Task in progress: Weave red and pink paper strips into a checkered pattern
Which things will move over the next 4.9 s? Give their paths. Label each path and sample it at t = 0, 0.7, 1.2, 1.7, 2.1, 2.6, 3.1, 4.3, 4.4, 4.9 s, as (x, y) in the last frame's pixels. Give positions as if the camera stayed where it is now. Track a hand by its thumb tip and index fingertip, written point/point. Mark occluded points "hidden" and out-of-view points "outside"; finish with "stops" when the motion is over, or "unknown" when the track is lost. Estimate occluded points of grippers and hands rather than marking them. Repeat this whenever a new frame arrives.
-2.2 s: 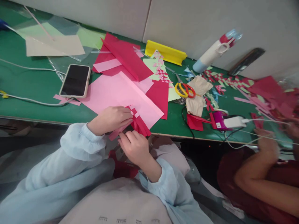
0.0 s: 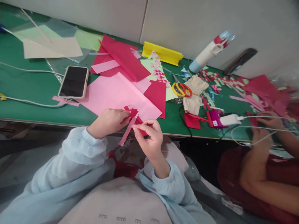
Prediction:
left hand: (130, 119)/(125, 119) (129, 118)/(130, 117) (129, 118)/(124, 120) (128, 120)/(123, 122) (128, 125)/(126, 125) (128, 129)/(130, 125) (107, 122)/(113, 122) (121, 129)/(121, 132) (120, 128)/(120, 131) (118, 126)/(118, 129)
right hand: (136, 127)/(134, 126) (137, 124)/(136, 123) (140, 124)/(140, 124) (136, 129)/(133, 128) (143, 108)/(144, 110) (145, 104)/(146, 107) (127, 131)/(127, 129) (141, 135)/(136, 133) stops

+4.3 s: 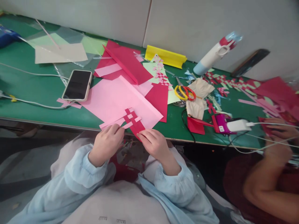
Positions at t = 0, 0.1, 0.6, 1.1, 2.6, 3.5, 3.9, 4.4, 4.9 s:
left hand: (121, 132)/(121, 135) (120, 131)/(120, 133) (118, 128)/(118, 131) (121, 135)/(121, 133) (129, 142)/(138, 137) (124, 119)/(124, 116) (123, 118)/(123, 115) (121, 116)/(125, 105) (125, 112)/(122, 105)
right hand: (141, 138)/(135, 136) (141, 138)/(136, 136) (143, 139)/(136, 137) (134, 150)/(135, 140) (143, 122)/(142, 123) (133, 138)/(133, 130) stops

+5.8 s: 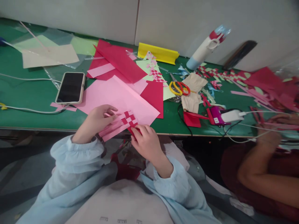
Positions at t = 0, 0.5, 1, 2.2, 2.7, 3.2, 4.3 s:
red and pink woven paper strips: (128, 121) (128, 123) (134, 122) (131, 134) (133, 138) (131, 137) (141, 135)
left hand: (119, 116)/(117, 111) (118, 124)/(119, 119) (121, 131)/(118, 135) (137, 138)/(139, 140) (137, 142)/(140, 139) (135, 137)/(135, 136) (134, 139)/(141, 144)
right hand: (133, 136)/(131, 129) (137, 134)/(135, 131) (148, 130)/(144, 127) (144, 148)/(144, 146) unknown

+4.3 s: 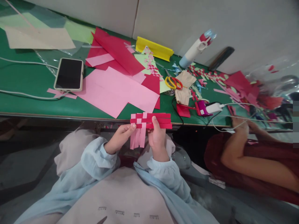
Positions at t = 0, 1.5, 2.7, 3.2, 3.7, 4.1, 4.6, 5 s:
red and pink woven paper strips: (142, 122) (137, 126) (135, 124) (133, 122) (135, 121) (136, 118) stops
left hand: (136, 124)/(142, 130) (135, 121)/(135, 116) (138, 126)/(134, 114) (139, 128)/(134, 120) (138, 126)/(139, 123) stops
right hand: (154, 116)/(154, 117) (143, 120)/(143, 121) (145, 119)/(146, 120) (140, 122)/(142, 124) (143, 119)/(144, 121) (142, 120)/(144, 122) (142, 119)/(144, 118) (143, 118)/(143, 122)

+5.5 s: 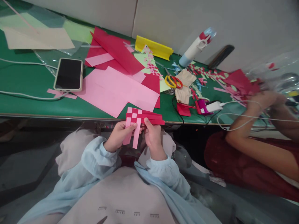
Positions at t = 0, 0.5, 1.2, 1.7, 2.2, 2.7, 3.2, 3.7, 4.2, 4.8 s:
red and pink woven paper strips: (137, 118) (137, 118) (137, 118) (140, 119) (140, 120) (136, 125) (133, 125) (132, 125) (130, 125) (132, 127)
left hand: (138, 124)/(140, 124) (138, 125)/(141, 125) (138, 124)/(140, 125) (140, 126)/(142, 127) (140, 127)/(141, 129) (136, 123)/(135, 123) (135, 123)/(133, 122) (133, 121)/(130, 122) (132, 120)/(128, 120) (136, 125)/(133, 122)
right hand: (145, 117)/(146, 117) (145, 117)/(146, 117) (145, 117)/(147, 117) (148, 115)/(149, 115) (147, 114)/(146, 115) (139, 120)/(137, 117) (151, 116)/(151, 115) (150, 118)/(151, 121) (145, 123)/(147, 126) (147, 121)/(145, 118)

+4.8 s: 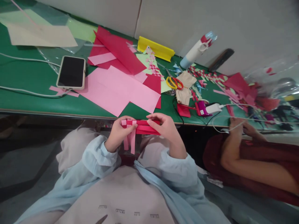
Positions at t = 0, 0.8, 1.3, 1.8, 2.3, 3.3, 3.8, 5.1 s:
red and pink woven paper strips: (133, 126) (135, 125) (134, 125) (134, 124) (134, 125) (136, 121) (137, 123) (140, 121)
left hand: (138, 125)/(134, 122) (141, 130)/(136, 123) (142, 131)/(136, 123) (141, 130)/(135, 122) (141, 131)/(135, 123) (140, 127)/(134, 121) (141, 129)/(136, 121) (132, 118)/(135, 125)
right hand: (148, 121)/(147, 118) (142, 121)/(142, 125) (139, 123)/(142, 126) (139, 126)/(148, 127) (138, 129)/(148, 127) (142, 128)/(151, 128) (138, 128)/(146, 128) (139, 120)/(149, 123)

